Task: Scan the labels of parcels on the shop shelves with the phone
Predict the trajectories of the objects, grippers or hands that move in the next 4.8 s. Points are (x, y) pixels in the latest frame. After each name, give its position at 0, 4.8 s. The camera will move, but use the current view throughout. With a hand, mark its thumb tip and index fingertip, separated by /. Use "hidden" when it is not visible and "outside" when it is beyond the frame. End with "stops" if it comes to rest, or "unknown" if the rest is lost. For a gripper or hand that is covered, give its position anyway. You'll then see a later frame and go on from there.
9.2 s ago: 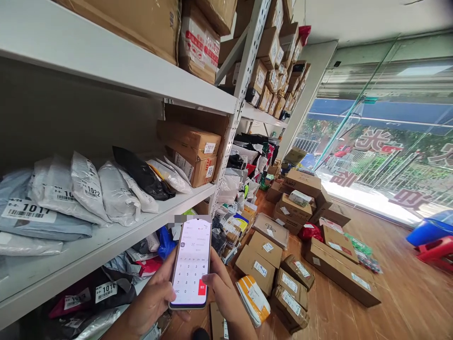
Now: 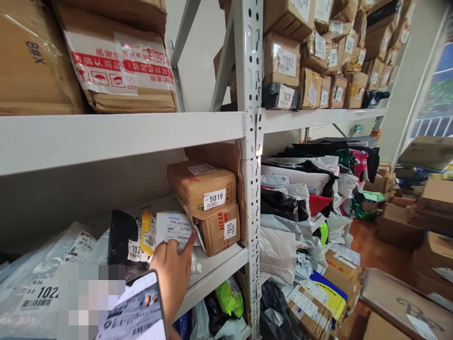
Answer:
right hand: (170, 289)/(166, 261) outside/(246, 272)

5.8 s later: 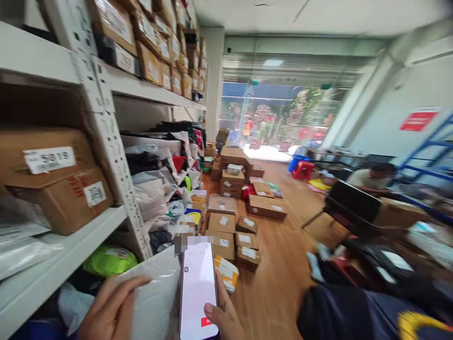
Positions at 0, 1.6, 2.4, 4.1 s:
smartphone with light blue back: (198, 291) (370, 223) (345, 179) (323, 159)
flat white mailer with shipping label: (154, 295) hidden (359, 182) hidden
right hand: (211, 303)/(206, 264) (388, 222)/(372, 220) (350, 181)/(346, 176) (330, 156)/(324, 159)

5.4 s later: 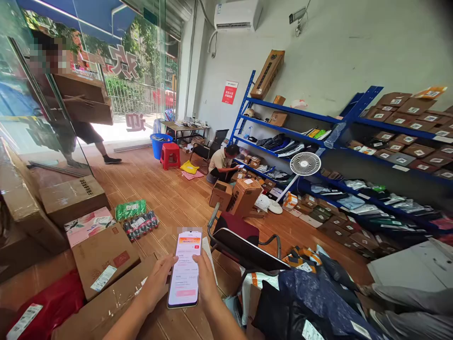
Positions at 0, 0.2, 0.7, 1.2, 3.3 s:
smartphone with light blue back: (185, 268) (184, 266) (186, 256) (206, 220) (227, 179)
flat white mailer with shipping label: (208, 257) (207, 256) (206, 248) (219, 213) (236, 178)
left hand: (179, 254)/(179, 264) (179, 253)/(177, 264) (179, 245)/(181, 253) (202, 209)/(205, 217) (225, 171)/(225, 179)
right hand: (193, 255)/(189, 250) (190, 258)/(187, 248) (193, 246)/(189, 239) (216, 205)/(206, 210) (236, 170)/(229, 173)

